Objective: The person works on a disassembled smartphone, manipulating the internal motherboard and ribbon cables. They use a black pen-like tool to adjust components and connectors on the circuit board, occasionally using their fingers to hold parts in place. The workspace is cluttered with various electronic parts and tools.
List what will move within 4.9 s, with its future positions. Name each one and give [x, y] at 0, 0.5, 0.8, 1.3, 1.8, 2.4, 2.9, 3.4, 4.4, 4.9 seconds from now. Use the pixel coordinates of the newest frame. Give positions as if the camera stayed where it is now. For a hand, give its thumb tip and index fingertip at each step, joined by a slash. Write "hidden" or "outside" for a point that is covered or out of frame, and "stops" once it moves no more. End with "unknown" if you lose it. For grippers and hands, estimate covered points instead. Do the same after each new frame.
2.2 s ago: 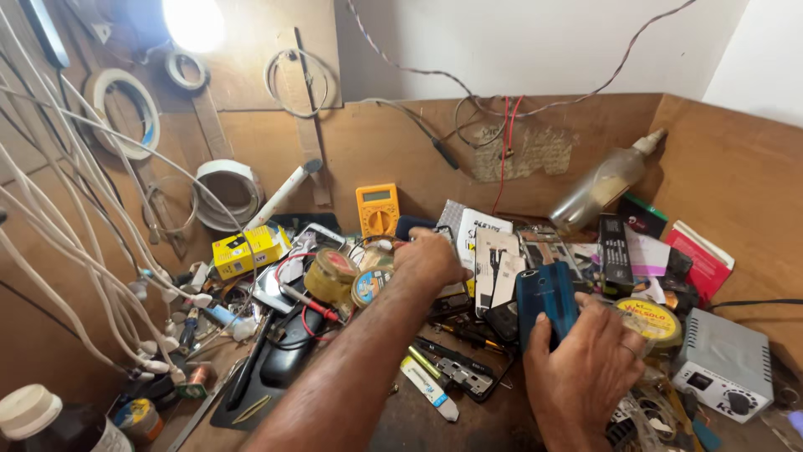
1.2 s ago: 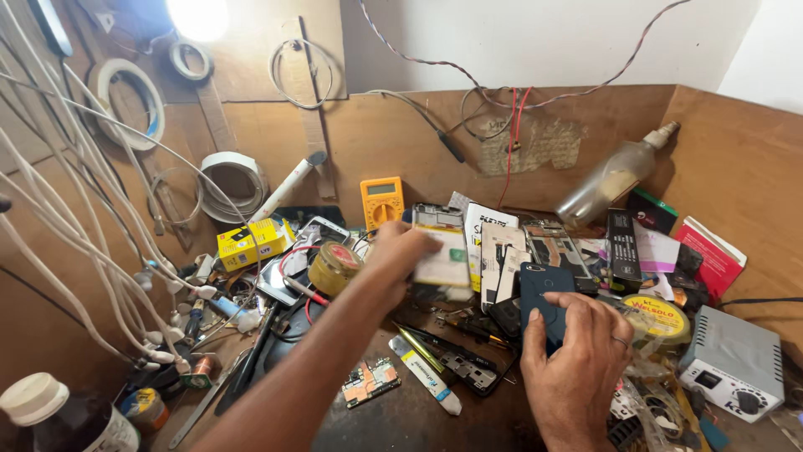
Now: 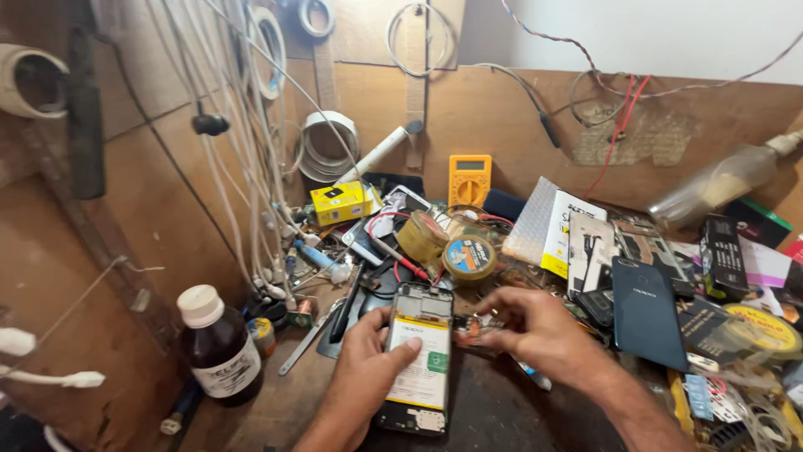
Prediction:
small motherboard with copper shielding: [474, 331] [453, 293] [443, 302] [442, 308] [440, 309] [439, 306] [438, 308] [436, 302] [454, 274] [443, 294]
left hand: [421, 343]/[415, 316] [430, 348]/[431, 318] [431, 348]/[434, 317] stops
right hand: [483, 344]/[477, 314] [479, 295]/[473, 289] [461, 302]/[458, 294] [463, 304]/[458, 294] [461, 303]/[462, 297] [458, 295]/[460, 294] [459, 296]/[461, 293] [460, 286]/[455, 282] [476, 274]/[469, 272] [466, 288]/[464, 289]

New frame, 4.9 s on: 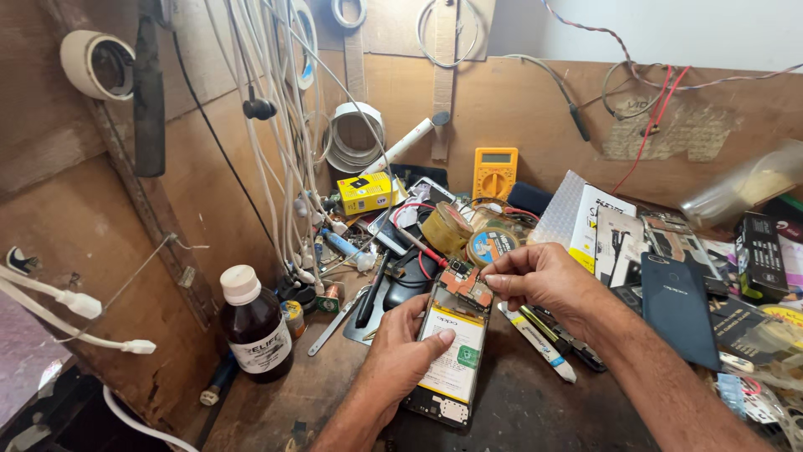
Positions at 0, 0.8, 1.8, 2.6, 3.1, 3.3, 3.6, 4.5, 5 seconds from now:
opened smartphone body with battery: [452, 348] [450, 352] [450, 350] [453, 354] [467, 346] [484, 351] [487, 356] [489, 362] [499, 360]
small motherboard with copper shielding: [467, 284] [464, 294] [464, 294] [460, 297] [467, 287] [482, 292] [486, 296] [487, 301] [497, 301]
left hand: [454, 334]/[455, 303] [454, 333]/[453, 303] [455, 333]/[455, 301] [456, 334]/[457, 308] [467, 331]/[462, 303] [481, 331]/[479, 302] [467, 293]/[473, 291] [468, 297]/[476, 296] [485, 323]/[481, 293]
right hand: [488, 281]/[486, 282] [483, 290]/[480, 290] [450, 272]/[456, 277] [437, 290]/[444, 290] [499, 286]/[502, 289] [502, 297]/[497, 301] [507, 304]/[499, 305] [510, 303]/[505, 308] [518, 299]/[508, 301]

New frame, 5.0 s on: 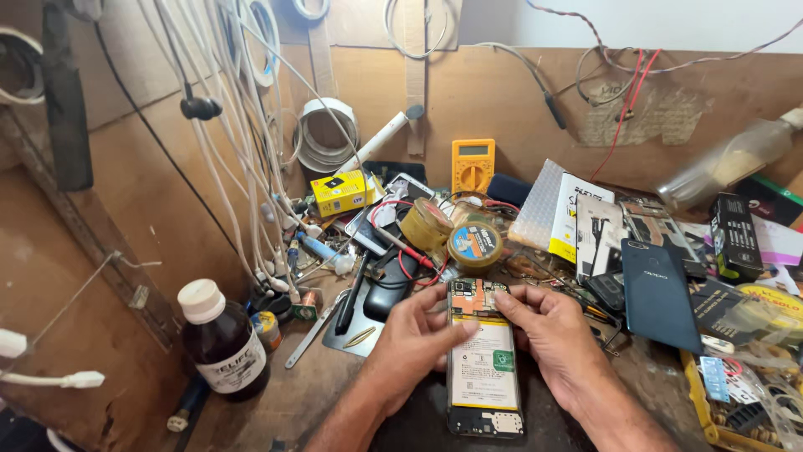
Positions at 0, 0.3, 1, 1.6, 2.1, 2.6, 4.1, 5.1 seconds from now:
opened smartphone body with battery: [483, 359] [483, 360] [476, 363] [466, 367] [455, 373] [451, 377] stops
small motherboard with copper shielding: [479, 299] [476, 301] [467, 304] [486, 312] [494, 329] [487, 334] stops
left hand: [467, 323]/[462, 292] [470, 334]/[462, 294] [467, 326]/[472, 303] [465, 337]/[472, 310] [469, 343]/[478, 317] [468, 342]/[471, 320] [464, 335]/[466, 322] [464, 338]/[462, 324]
right hand: [500, 296]/[490, 298] [492, 304]/[498, 268] [486, 356]/[461, 303] [522, 309]/[519, 289] [511, 317]/[504, 300] [489, 315]/[475, 307] [455, 297]/[470, 310] [454, 304]/[475, 314]

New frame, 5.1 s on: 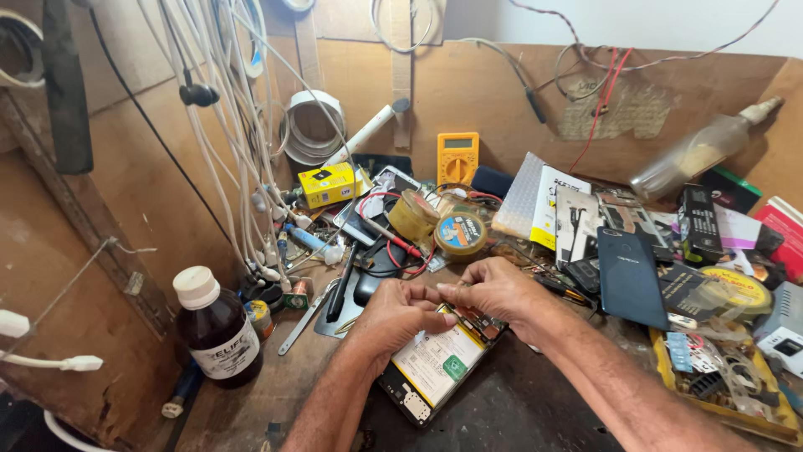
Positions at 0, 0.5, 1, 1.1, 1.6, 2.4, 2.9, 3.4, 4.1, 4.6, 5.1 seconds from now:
small motherboard with copper shielding: [474, 319] [473, 309] [471, 309] [471, 309] [473, 309] [474, 309] [473, 309] [472, 308] [473, 307] [471, 308] [466, 303]
left hand: [451, 322]/[449, 309] [453, 318]/[450, 304] [452, 318]/[450, 306] [453, 319]/[451, 305] [454, 318]/[452, 305] [453, 319]/[451, 304] [454, 318]/[452, 303] [453, 317]/[451, 303] [454, 317]/[452, 303] [452, 315]/[450, 300] [451, 299]/[441, 296]
right hand: [441, 290]/[461, 299] [488, 275]/[485, 283] [478, 280]/[480, 289] [479, 281]/[482, 290] [474, 284]/[480, 292] [476, 294]/[478, 290] [473, 292]/[475, 288] [472, 293]/[479, 289] [466, 272]/[472, 291] [453, 282]/[466, 297] [465, 290]/[470, 302]

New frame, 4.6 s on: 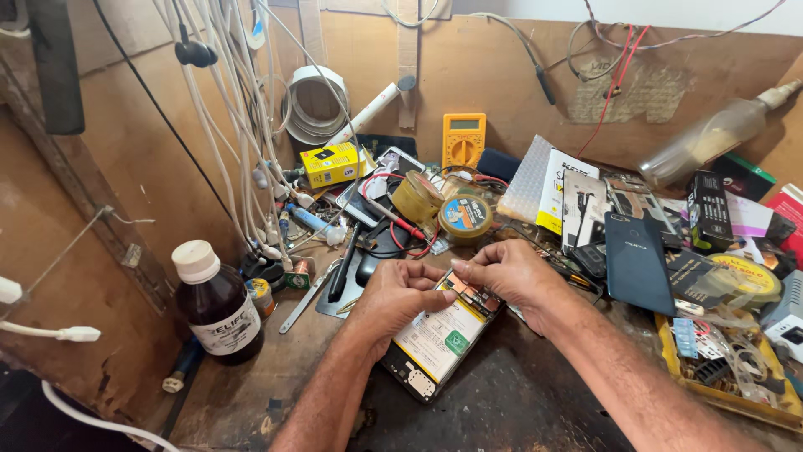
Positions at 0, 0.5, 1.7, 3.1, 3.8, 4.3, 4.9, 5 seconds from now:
left hand: [453, 300]/[451, 284] [452, 283]/[442, 280] [455, 287]/[451, 278] [453, 281]/[447, 282] [440, 273]/[449, 284] [447, 320]/[457, 280] stops
right hand: [454, 266]/[467, 282] [467, 274]/[471, 287] [470, 293]/[474, 301] [497, 278]/[492, 288] [492, 291]/[492, 296] [485, 291]/[488, 298] stops

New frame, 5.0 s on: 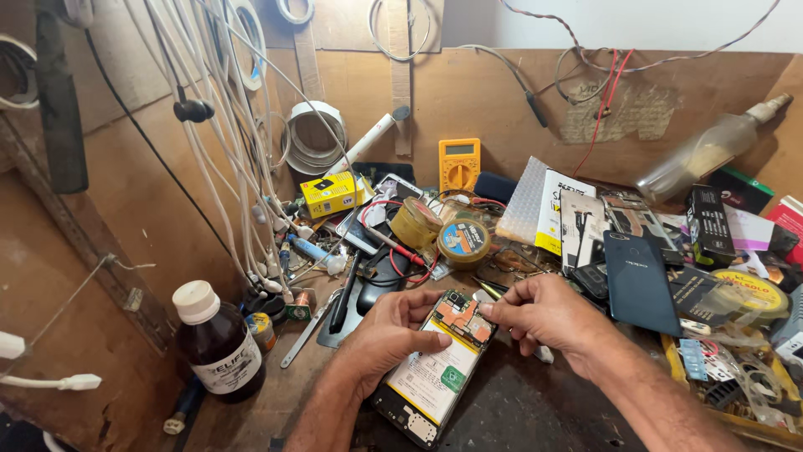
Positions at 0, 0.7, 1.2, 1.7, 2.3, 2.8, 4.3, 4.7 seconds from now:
right hand: [481, 312]/[496, 323] [475, 303]/[487, 312] [479, 306]/[489, 313] [481, 304]/[488, 311] [480, 306]/[487, 313] [479, 304]/[502, 308] [480, 301]/[487, 305] [482, 305]/[485, 307]

